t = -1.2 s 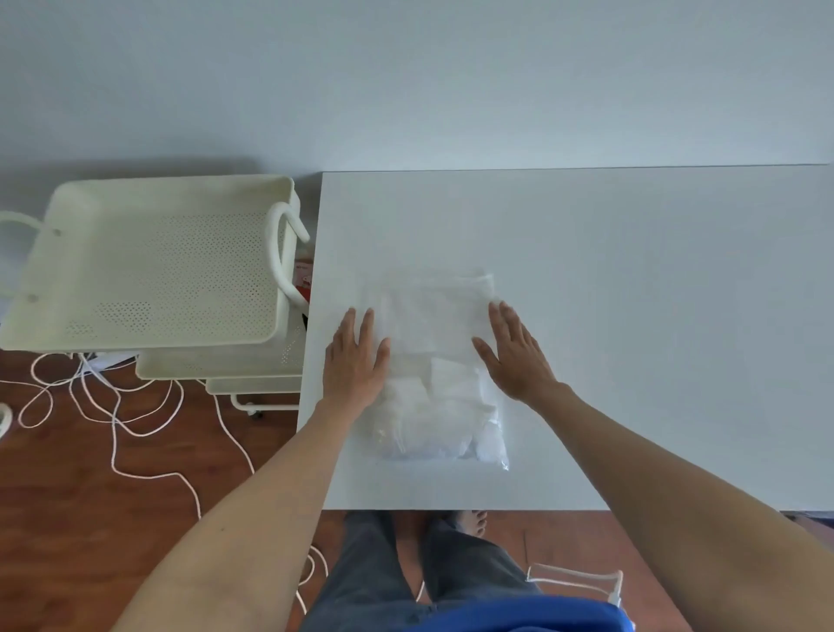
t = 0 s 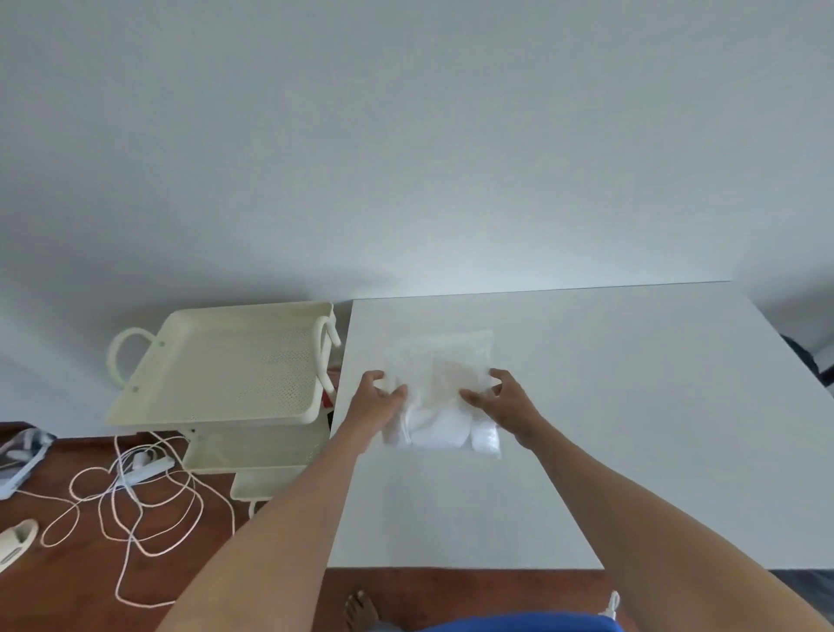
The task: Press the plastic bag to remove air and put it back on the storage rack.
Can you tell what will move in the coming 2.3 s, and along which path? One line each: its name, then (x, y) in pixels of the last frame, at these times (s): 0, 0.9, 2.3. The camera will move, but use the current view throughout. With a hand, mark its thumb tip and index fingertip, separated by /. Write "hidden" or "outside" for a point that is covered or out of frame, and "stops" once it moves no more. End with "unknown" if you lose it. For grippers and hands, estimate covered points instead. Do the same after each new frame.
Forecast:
translucent plastic bag with white contents: (440, 394) (312, 304) (251, 379)
left hand: (404, 386)/(386, 377) (268, 293)/(250, 281) (215, 375)/(207, 370)
right hand: (461, 393)/(488, 373) (323, 303)/(357, 275) (252, 384)/(287, 364)

